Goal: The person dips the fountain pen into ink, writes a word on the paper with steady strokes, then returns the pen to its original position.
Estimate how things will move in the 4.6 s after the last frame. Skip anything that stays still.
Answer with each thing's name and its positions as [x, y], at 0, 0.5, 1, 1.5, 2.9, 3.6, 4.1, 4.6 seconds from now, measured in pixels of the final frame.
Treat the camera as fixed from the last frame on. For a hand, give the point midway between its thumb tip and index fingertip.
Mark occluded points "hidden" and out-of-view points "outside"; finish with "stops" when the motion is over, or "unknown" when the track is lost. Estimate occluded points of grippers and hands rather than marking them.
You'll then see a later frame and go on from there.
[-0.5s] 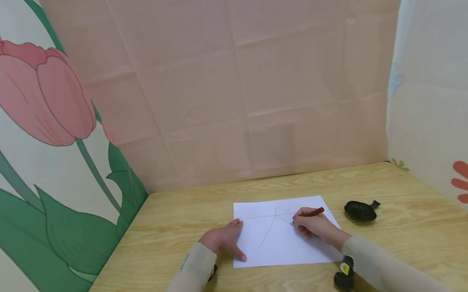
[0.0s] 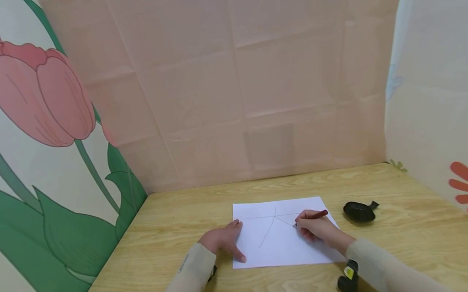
dark red fountain pen: [312, 217] [315, 219] [320, 221] [324, 222] [331, 225] [334, 224] [335, 225] [345, 217]
right hand: [306, 224] [308, 225] [313, 227] [317, 229] [325, 233] [327, 233] [327, 233] [333, 216]

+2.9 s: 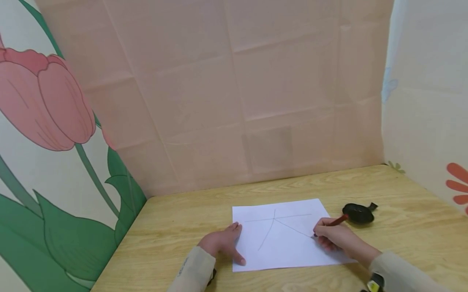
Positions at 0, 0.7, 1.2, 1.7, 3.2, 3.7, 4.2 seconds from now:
dark red fountain pen: [331, 226] [333, 226] [334, 226] [344, 218] [373, 204] [375, 207] hidden
right hand: [324, 235] [327, 235] [326, 234] [332, 217] [389, 204] [391, 208] unknown

